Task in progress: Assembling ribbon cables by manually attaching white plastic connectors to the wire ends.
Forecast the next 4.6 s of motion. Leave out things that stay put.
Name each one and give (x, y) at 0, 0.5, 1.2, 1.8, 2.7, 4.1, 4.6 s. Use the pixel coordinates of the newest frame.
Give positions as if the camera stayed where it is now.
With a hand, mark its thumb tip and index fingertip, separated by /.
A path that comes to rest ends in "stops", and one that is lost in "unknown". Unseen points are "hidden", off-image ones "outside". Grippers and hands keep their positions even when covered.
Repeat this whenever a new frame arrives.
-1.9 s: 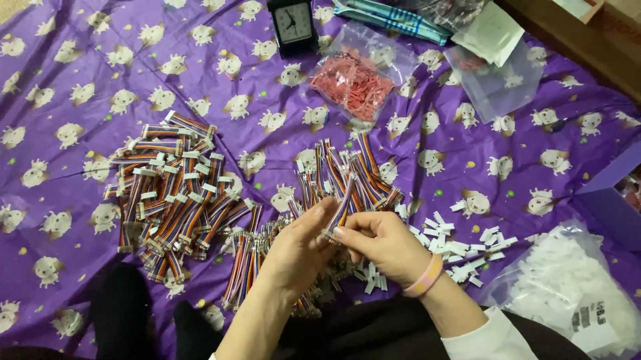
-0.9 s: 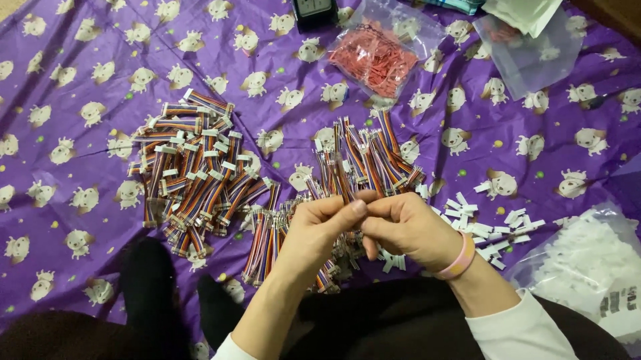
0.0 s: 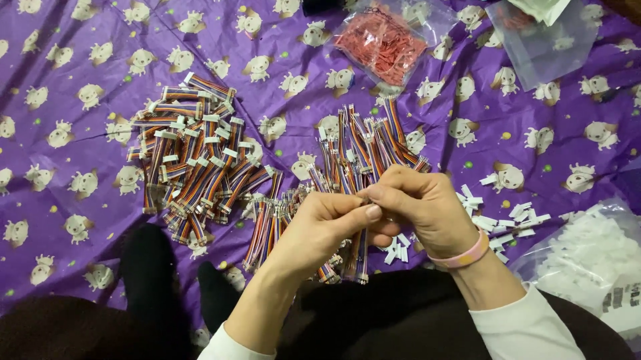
multicolored ribbon cable: (363, 235) (369, 206) (353, 202) (358, 218) (356, 218) (346, 215) (350, 213)
white plastic connector: hidden hidden (379, 185) (365, 210) (367, 209) (357, 209) (364, 206)
left hand: (379, 212)/(387, 228) (379, 204)/(389, 205) (354, 197)/(364, 195) (361, 225)/(370, 221) (358, 224)/(360, 231) (346, 217)/(353, 227) (348, 205)/(355, 223)
right hand: (373, 189)/(373, 205) (378, 175)/(374, 186) (386, 191)/(376, 167) (373, 215)/(362, 207) (376, 212)/(365, 202) (357, 217)/(356, 202) (369, 208)/(362, 198)

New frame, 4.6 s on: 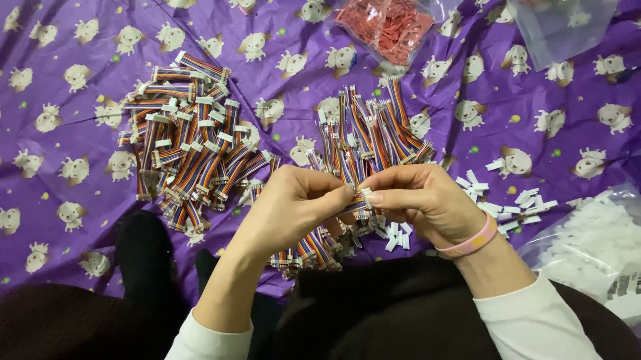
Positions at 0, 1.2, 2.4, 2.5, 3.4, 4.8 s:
multicolored ribbon cable: (352, 203) (346, 190) (308, 164) (298, 164) (210, 166) (210, 166)
white plastic connector: (367, 196) (363, 188) (326, 156) (316, 155) (230, 147) (230, 147)
multicolored ribbon cable: hidden hidden hidden hidden (386, 168) (345, 186)
left hand: (350, 195)/(357, 213) (342, 195)/(347, 206) (315, 165)/(319, 175) (240, 149)/(239, 143) (363, 180)/(372, 174) (334, 152)/(353, 149)
right hand: (371, 198)/(364, 188) (365, 191)/(361, 180) (385, 177)/(380, 167) (396, 171)/(393, 165) (401, 160)/(408, 168) (359, 225)/(353, 232)

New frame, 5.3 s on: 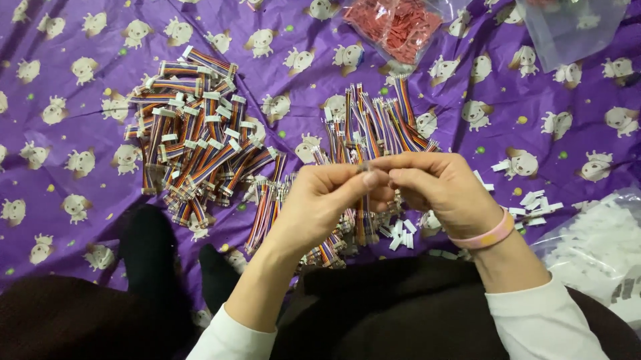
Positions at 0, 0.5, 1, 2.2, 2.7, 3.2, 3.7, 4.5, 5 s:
multicolored ribbon cable: (366, 200) (369, 219) (374, 192) (368, 199) (366, 203) stops
left hand: (373, 174)/(388, 182) (385, 196)/(395, 204) (379, 182)/(387, 179) (367, 202)/(378, 202) (360, 208)/(367, 214) (360, 212)/(363, 220) stops
right hand: (397, 176)/(377, 164) (374, 185)/(378, 189) (385, 161)/(381, 163) (384, 196)/(373, 179) (388, 201)/(378, 182) stops

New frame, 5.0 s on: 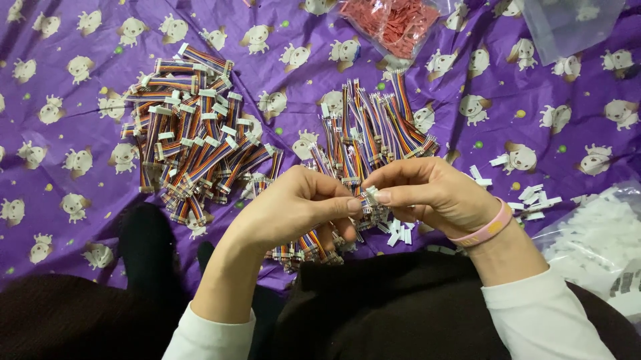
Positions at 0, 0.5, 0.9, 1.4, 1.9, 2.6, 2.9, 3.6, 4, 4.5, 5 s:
multicolored ribbon cable: (362, 202) (360, 200) (358, 198) (353, 187) (355, 196) (356, 185) (355, 187) (352, 187) (355, 184) (355, 182) (248, 158)
white plastic connector: (372, 194) (369, 195) (366, 193) (365, 186) (369, 192) (370, 182) (367, 186) (365, 189) (368, 183) (367, 180) (305, 163)
left hand: (357, 209)/(360, 218) (355, 209)/(359, 219) (353, 203)/(358, 218) (362, 208)/(361, 214) (350, 186)/(358, 209) (344, 190)/(351, 202) (344, 187)/(355, 200) (349, 192)/(351, 208) (350, 192)/(351, 200) (352, 190)/(351, 200) (269, 153)/(256, 135)
right hand: (386, 199)/(374, 182) (380, 199)/(370, 183) (373, 200)/(366, 186) (369, 192)/(366, 180) (372, 194)/(368, 183) (371, 187)/(368, 175) (367, 190)/(364, 175) (367, 194)/(363, 181) (374, 185)/(369, 174) (372, 180)/(368, 170) (376, 203)/(391, 190)

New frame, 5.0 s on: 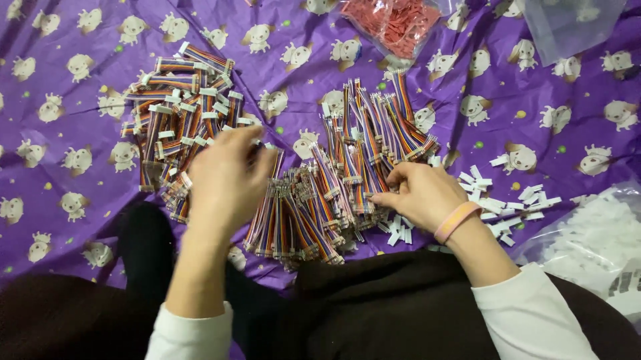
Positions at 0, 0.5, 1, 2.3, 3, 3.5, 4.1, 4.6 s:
multicolored ribbon cable: (250, 158) (232, 167) stops
white plastic connector: (306, 162) (251, 147) stops
multicolored ribbon cable: hidden (362, 173) (370, 157) (342, 187) (366, 218) (366, 220) (363, 182) (369, 198)
white plastic connector: hidden hidden hidden hidden hidden hidden (404, 176) (381, 181)
left hand: (271, 153)/(257, 135) (362, 184)/(376, 177) (372, 176)/(371, 178) (332, 151)/(348, 141) (380, 193)/(391, 202) (385, 192)/(390, 202) (365, 173)/(374, 173) (369, 200)/(381, 198)
right hand: (377, 202)/(392, 190) (387, 185)/(387, 197) (376, 193)/(362, 195) (366, 229)/(359, 237) (388, 160)/(374, 181) (368, 167)/(373, 183) (403, 160)/(386, 135) (379, 180)/(367, 163)

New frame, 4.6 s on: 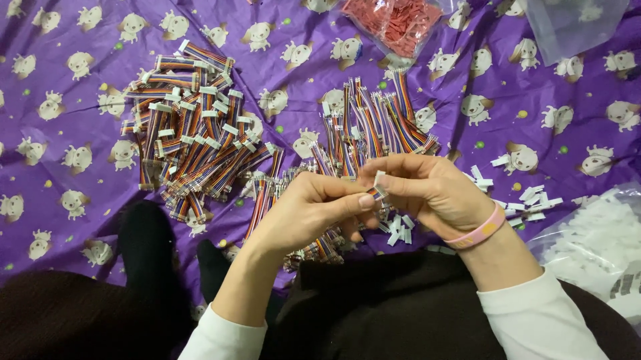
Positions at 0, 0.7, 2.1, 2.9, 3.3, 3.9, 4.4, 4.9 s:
multicolored ribbon cable: (368, 199) (362, 195) (358, 199) (361, 200) (358, 198) (357, 187) stops
white plastic connector: (380, 182) (373, 185) (369, 192) (371, 191) (376, 188) hidden hidden hidden
left hand: (368, 201)/(380, 199) (359, 202)/(366, 207) (356, 208)/(357, 217) (360, 211)/(359, 218) (357, 209)/(359, 211) (358, 191)/(362, 189) (361, 188)/(365, 190) (357, 193)/(364, 193)
right hand: (378, 180)/(366, 163) (382, 190)/(372, 171) (379, 194)/(369, 182) (376, 190)/(365, 183) (381, 181)/(368, 174) (369, 185)/(364, 180) (376, 175)/(366, 176) (380, 166)/(365, 160)

